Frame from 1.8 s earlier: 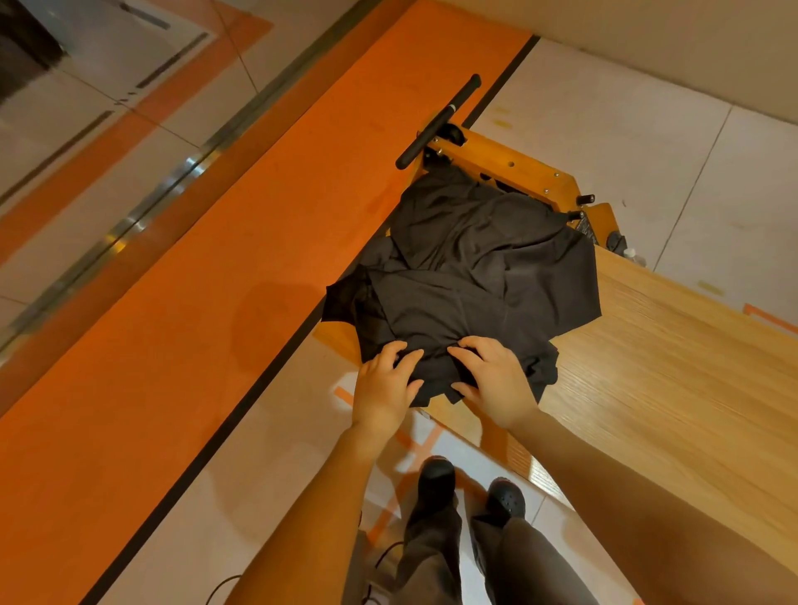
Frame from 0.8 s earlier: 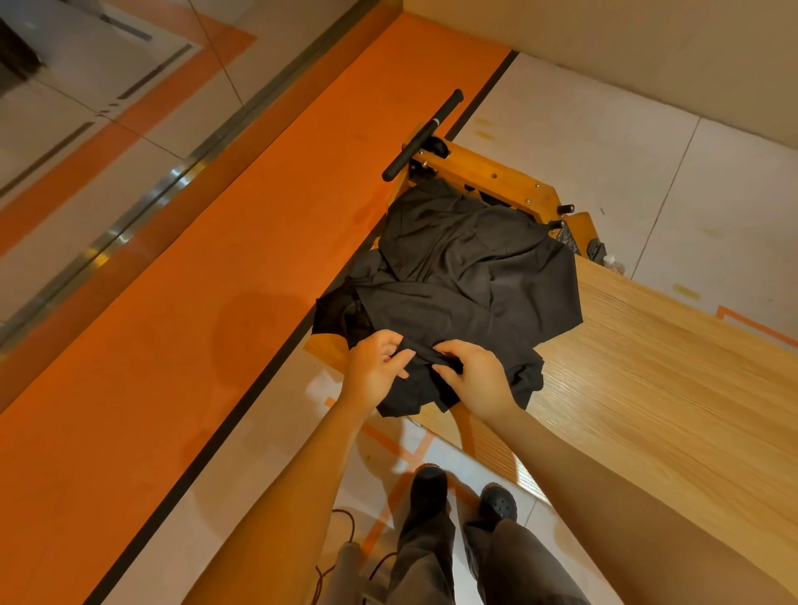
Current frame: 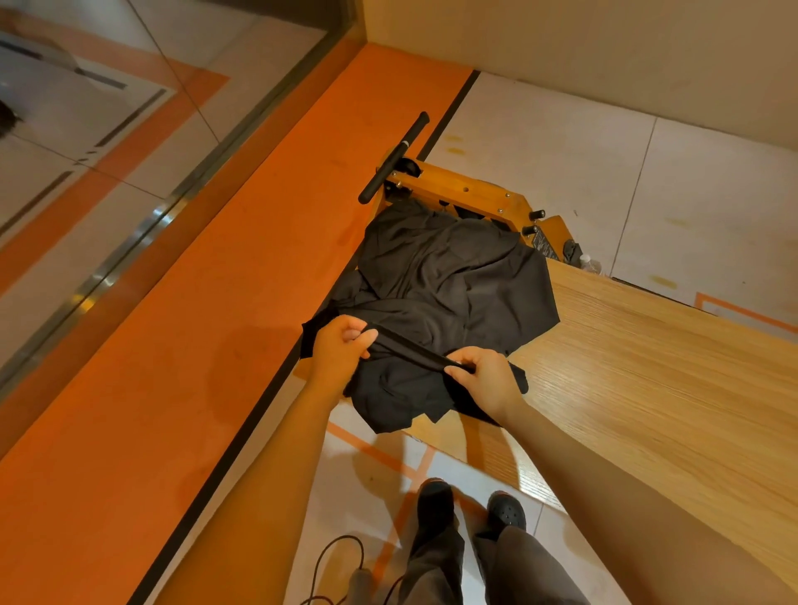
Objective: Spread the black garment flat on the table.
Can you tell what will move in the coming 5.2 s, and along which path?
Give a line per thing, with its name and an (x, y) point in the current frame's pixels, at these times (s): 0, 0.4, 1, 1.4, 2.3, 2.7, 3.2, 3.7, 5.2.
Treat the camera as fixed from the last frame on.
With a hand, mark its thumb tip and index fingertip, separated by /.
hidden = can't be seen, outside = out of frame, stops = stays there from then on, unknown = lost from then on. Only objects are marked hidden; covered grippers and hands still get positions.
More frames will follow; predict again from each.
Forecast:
black sleeveless shirt: (421, 339) (419, 337) (436, 325) (442, 327) (444, 329) (443, 335) (442, 345) (457, 312) outside
left hand: (371, 334)/(365, 338) (368, 319)/(361, 318) (449, 350)/(446, 333) (444, 348)/(438, 345) (454, 352)/(448, 339) (442, 347)/(435, 342) (434, 335)/(428, 339) (407, 276)/(392, 262) outside
right hand: (447, 367)/(445, 365) (462, 353)/(462, 354) (460, 345)/(448, 347) (450, 362)/(451, 356) (466, 355)/(456, 351) (464, 363)/(461, 358) (461, 349)/(464, 359) (537, 316)/(524, 315) outside

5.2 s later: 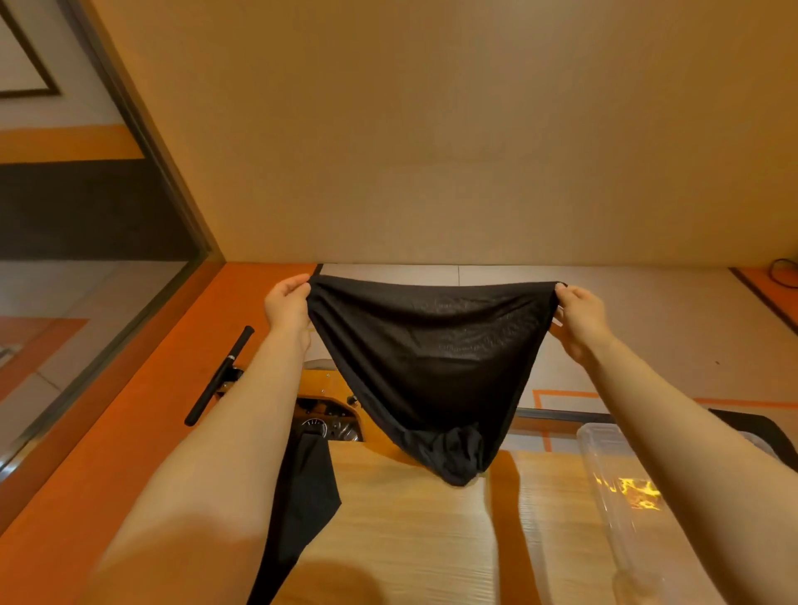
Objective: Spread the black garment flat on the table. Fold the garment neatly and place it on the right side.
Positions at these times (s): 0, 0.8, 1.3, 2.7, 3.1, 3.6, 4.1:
black sleeveless shirt: (436, 362) (427, 396) (408, 504) outside (428, 586) (433, 566) (436, 563)
left hand: (306, 291)/(309, 280) (285, 358)/(292, 346) (268, 458)/(277, 448) outside (311, 562)/(323, 544) (354, 540)/(346, 507) (357, 546)/(345, 505)
right hand: (555, 288)/(545, 294) (577, 352)/(565, 352) (569, 506)/(556, 514) outside (559, 602)/outside (491, 587)/(501, 552) (456, 581)/(480, 553)

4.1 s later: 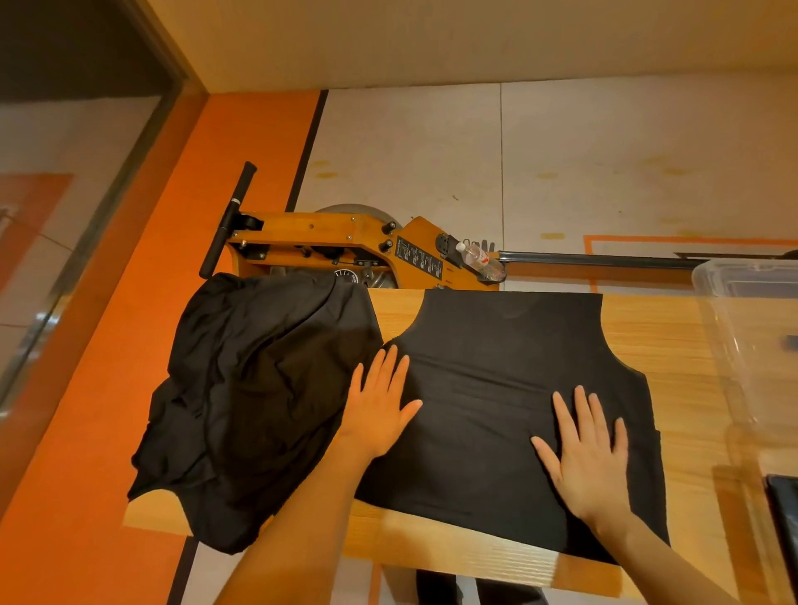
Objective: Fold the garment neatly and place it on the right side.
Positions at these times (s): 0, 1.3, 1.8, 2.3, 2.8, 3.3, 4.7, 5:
black sleeveless shirt: (511, 412) (528, 438) (532, 436) (532, 431) (523, 436) (520, 443) (535, 431) (531, 409)
left hand: (418, 395)/(399, 355) (396, 402)/(385, 388) (392, 385)/(388, 386) (428, 420)/(408, 381) (409, 429)/(391, 393) (401, 430)/(384, 418) (383, 385)/(393, 406) (392, 326)/(399, 328)
right hand: (538, 430)/(559, 400) (554, 459)/(574, 421) (441, 434)/(453, 394) (456, 430)/(482, 390) (555, 457)/(578, 421) (674, 481)/(693, 477) (705, 422)/(691, 426) (684, 353)/(671, 358)

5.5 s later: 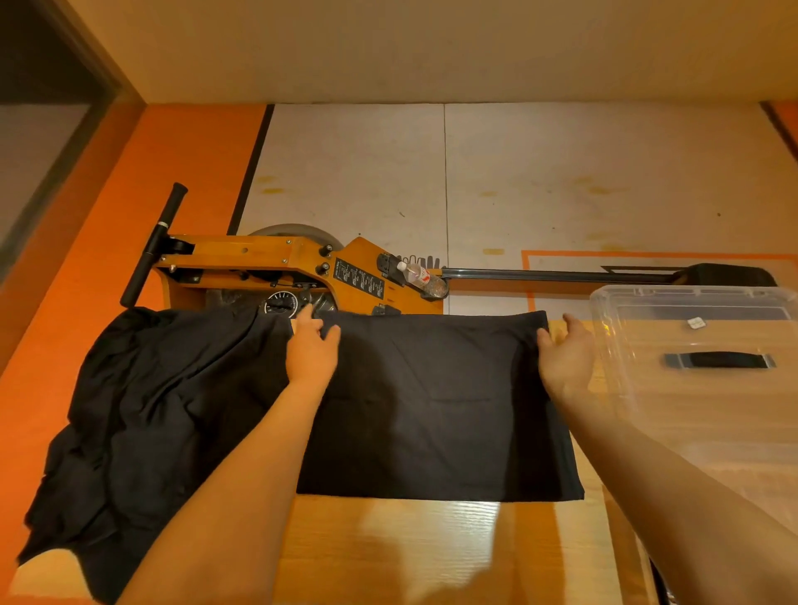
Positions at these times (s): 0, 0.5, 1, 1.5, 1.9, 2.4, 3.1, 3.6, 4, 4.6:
black sleeveless shirt: (436, 407) (438, 407) (438, 448) (435, 494) (432, 493) (434, 490) (434, 491) (433, 485) (433, 472) (433, 468)
left hand: (332, 326)/(313, 308) (370, 452)/(346, 420) (371, 508)/(338, 456) (365, 563)/(336, 500) (335, 482)/(326, 440) (316, 389)/(311, 373) (307, 387)/(307, 384) (301, 376)/(291, 363) (304, 357)/(296, 346) (306, 355)/(296, 344)
right hand: (542, 332)/(560, 322) (502, 456)/(527, 424) (501, 516)/(534, 468) (499, 562)/(534, 516) (538, 443)/(553, 425) (544, 398)/(562, 392) (552, 400)/(566, 392) (556, 380)/(570, 375) (553, 363)/(564, 360) (545, 355)/(559, 353)

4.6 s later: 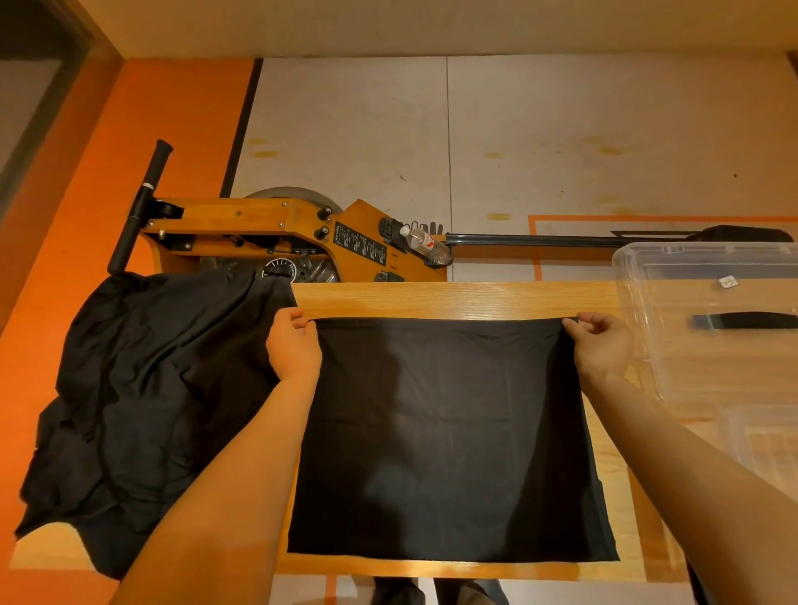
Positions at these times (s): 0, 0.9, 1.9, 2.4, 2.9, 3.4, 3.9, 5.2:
black sleeveless shirt: (446, 437) (448, 436) (453, 442) (453, 441) (449, 451) (448, 462) (445, 447) (451, 436)
left hand: (308, 320)/(298, 309) (405, 411)/(391, 362) (341, 519)/(325, 469) (343, 565)/(339, 505) (320, 592)/(331, 538) (314, 566)/(311, 569) (314, 477)/(313, 476) (312, 450)/(311, 445)
right hand: (566, 318)/(579, 316) (489, 404)/(516, 368) (529, 513)/(554, 470) (517, 560)/(541, 507) (548, 591)/(552, 536) (567, 581)/(565, 557) (572, 504)/(575, 486) (607, 461)/(598, 469)

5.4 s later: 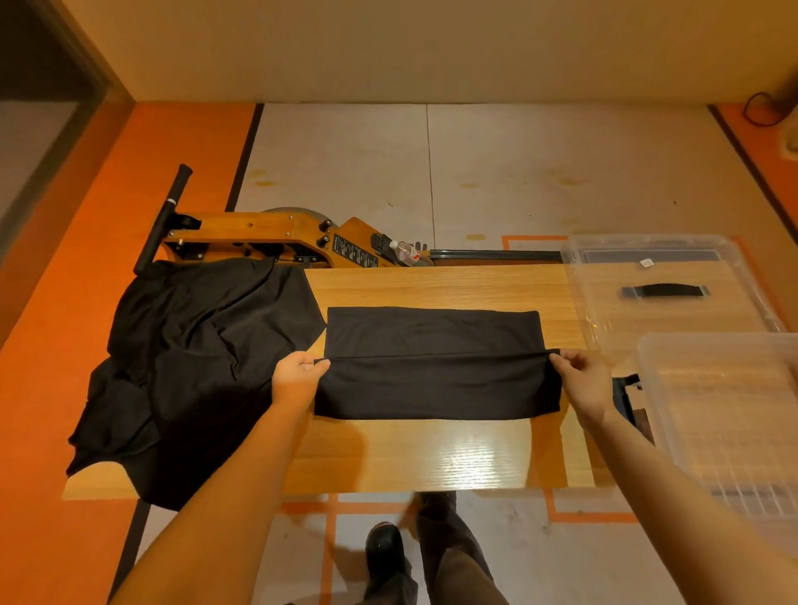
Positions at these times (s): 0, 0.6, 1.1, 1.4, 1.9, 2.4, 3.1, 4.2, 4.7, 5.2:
black sleeveless shirt: (436, 364) (435, 349) (437, 342) (437, 339) (435, 339) (436, 341) (441, 350) (448, 346) (458, 336) (463, 286)
left hand: (323, 362)/(321, 363) (394, 336)/(393, 336) (440, 353)/(441, 348) (445, 356)/(436, 345) (441, 355)/(435, 347) (421, 346)/(435, 344) (419, 317)/(415, 314) (399, 315)/(417, 324) (406, 302)/(410, 301) (401, 237)/(399, 239)
right hand: (553, 355)/(547, 366) (479, 336)/(479, 334) (453, 352)/(451, 349) (452, 355)/(446, 351) (452, 359)/(447, 352) (451, 360)/(450, 355) (470, 369)/(466, 361) (497, 359)/(494, 352) (518, 335)/(515, 329) (541, 273)/(538, 266)

